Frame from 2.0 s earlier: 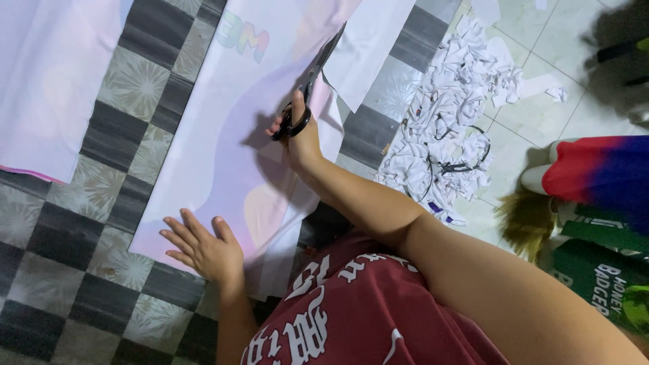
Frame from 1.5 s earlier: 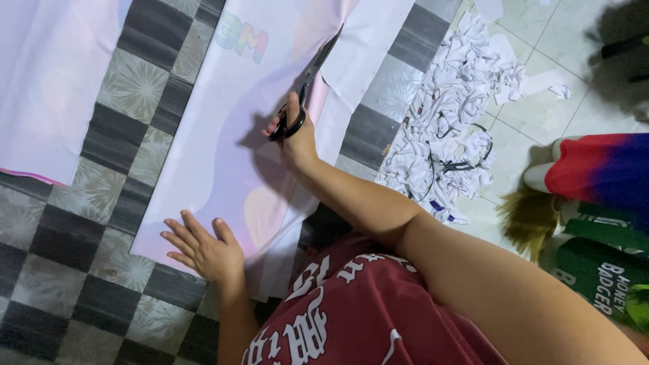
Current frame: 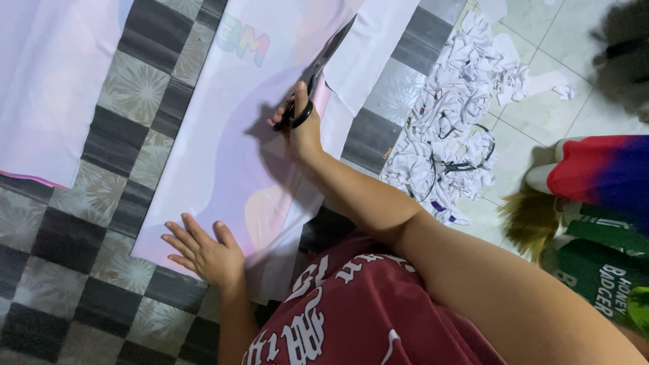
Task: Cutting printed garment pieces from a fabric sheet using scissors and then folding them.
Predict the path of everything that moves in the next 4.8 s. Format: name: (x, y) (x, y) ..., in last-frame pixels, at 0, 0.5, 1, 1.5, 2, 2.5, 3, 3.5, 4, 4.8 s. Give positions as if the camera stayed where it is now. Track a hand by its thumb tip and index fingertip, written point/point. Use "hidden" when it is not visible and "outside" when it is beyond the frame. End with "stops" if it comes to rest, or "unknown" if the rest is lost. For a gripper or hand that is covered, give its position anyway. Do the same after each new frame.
large black scissors: (312, 78) (316, 67) (316, 66) (313, 63) (321, 56) (319, 52) (319, 52) (330, 38) (332, 40) (355, 6)
right hand: (301, 81)/(289, 101) (306, 70)/(294, 89) (306, 69)/(292, 87) (300, 66)/(287, 84) (310, 59)/(293, 83) (310, 53)/(295, 79) (308, 54)/(295, 77) (320, 40)/(306, 65) (323, 41)/(311, 64) (344, 7)/(332, 35)

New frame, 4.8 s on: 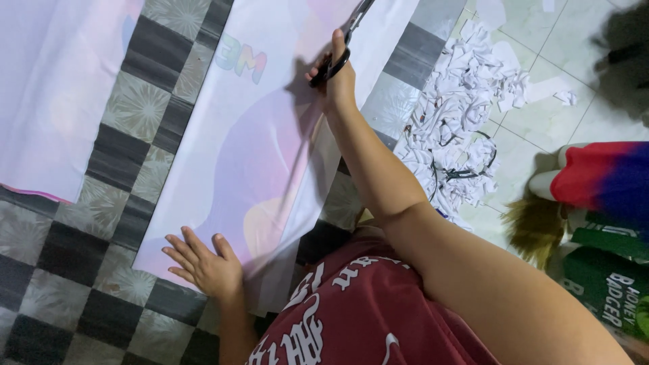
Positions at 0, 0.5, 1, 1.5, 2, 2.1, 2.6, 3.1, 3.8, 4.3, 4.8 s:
large black scissors: (348, 29) (367, 11) outside (627, 53) (550, 106) (533, 91) (439, 46) (419, 34) (415, 27) stops
wide white fabric offcut: (373, 56) (373, 56) (441, 6) (459, 68) hidden hidden hidden hidden hidden hidden hidden
left hand: (216, 237)/(183, 229) (217, 237)/(185, 229) (222, 240)/(190, 232) (224, 242)/(191, 234) (283, 207)/(248, 189) (318, 187)/(290, 163) (364, 156)/(342, 140) stops
right hand: (337, 31)/(326, 56) (358, 10)/(348, 38) outside/(398, 23) (595, 54)/(586, 68) (533, 127)/(534, 135) (522, 120)/(525, 125) (457, 62)/(463, 71) (435, 50)/(440, 63) (430, 44)/(436, 59) (427, 45)/(435, 59) (426, 48)/(437, 61)

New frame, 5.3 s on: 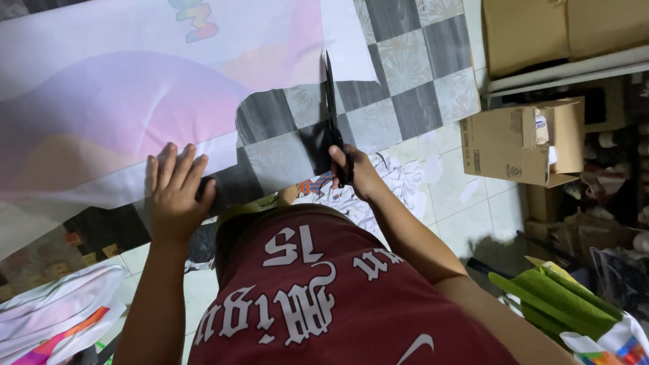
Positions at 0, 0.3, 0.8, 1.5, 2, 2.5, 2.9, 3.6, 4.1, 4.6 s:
large black scissors: (334, 123) (333, 110) (331, 103) (328, 104) (326, 88) (324, 80) (325, 72) (323, 61) (321, 33) (322, 23)
right hand: (330, 146)/(333, 160) (328, 129)/(329, 146) (326, 123)/(328, 142) (321, 126)/(325, 144) (320, 107)/(323, 128) (316, 100)/(322, 123) (320, 90)/(323, 113) (314, 81)/(324, 103) (315, 50)/(321, 79) (315, 36)/(321, 69)

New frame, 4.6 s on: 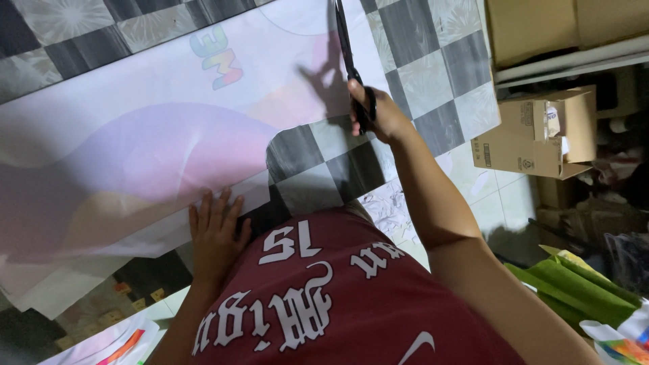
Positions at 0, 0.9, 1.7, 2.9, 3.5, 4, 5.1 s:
large black scissors: (351, 63) (470, 36) (424, 79) (113, 167) (122, 158) (125, 159) (106, 183)
narrow white fabric strip: (368, 56) (366, 41) hidden hidden hidden hidden hidden
left hand: (249, 218)/(243, 195) (375, 112)/(386, 96) (341, 250)/(331, 247) (77, 274)/(66, 269) (84, 274)/(72, 267) stops
right hand: (346, 78)/(350, 104) (457, 75)/(458, 85) (453, 101)/(450, 103) (153, 183)/(168, 170) (163, 173)/(173, 161) (166, 174)/(168, 162) (142, 202)/(156, 192)

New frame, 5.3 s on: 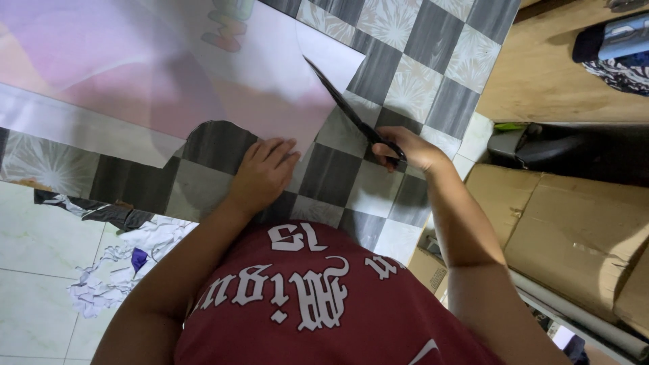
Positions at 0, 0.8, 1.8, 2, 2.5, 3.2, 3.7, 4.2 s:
large black scissors: (357, 119) (338, 116) (319, 117) (316, 118) (307, 107) (295, 91) (342, 75) (361, 135)
pastel printed fabric panel with ME lettering: (134, 60) (134, 60) (134, 60) (134, 60) (134, 60) (134, 60) (134, 60) (129, 37)
small white curved fabric offcut: (334, 58) (334, 58) (334, 58) (334, 58) (334, 58) (334, 58) (331, 65) (347, 136)
left hand: (292, 163)/(298, 154) (291, 163)/(296, 156) (288, 164)/(293, 157) (286, 165)/(292, 157) (202, 137)/(207, 122) (127, 135)/(133, 117) (124, 138)/(130, 121) (156, 160)/(156, 144)
right hand: (366, 149)/(377, 153) (344, 147)/(355, 155) (315, 141)/(328, 158) (313, 140)/(324, 160) (303, 128)/(312, 150) (290, 112)/(299, 132) (328, 112)/(338, 115) (348, 170)/(363, 168)

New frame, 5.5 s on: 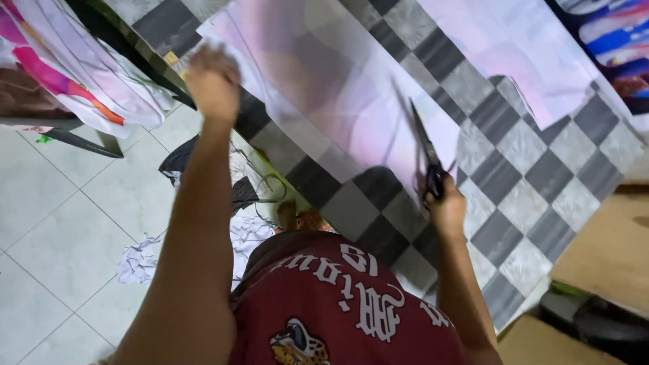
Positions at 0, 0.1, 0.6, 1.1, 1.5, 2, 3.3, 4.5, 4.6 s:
large black scissors: (431, 157) (443, 152) (523, 155) (489, 145) (480, 144) (417, 201) (405, 203) stops
pastel printed fabric panel with ME lettering: (340, 103) (337, 101) (352, 113) stops
left hand: (231, 70)/(234, 71) (206, 46)/(202, 30) (202, 3)/outside outside outside (327, 131)/(324, 120) (364, 176)/(360, 175) stops
right hand: (429, 195)/(439, 176) (438, 191)/(451, 170) (490, 181)/(511, 186) (468, 177)/(486, 176) (460, 171)/(477, 170) (423, 229)/(425, 224) (420, 222)/(422, 225) stops

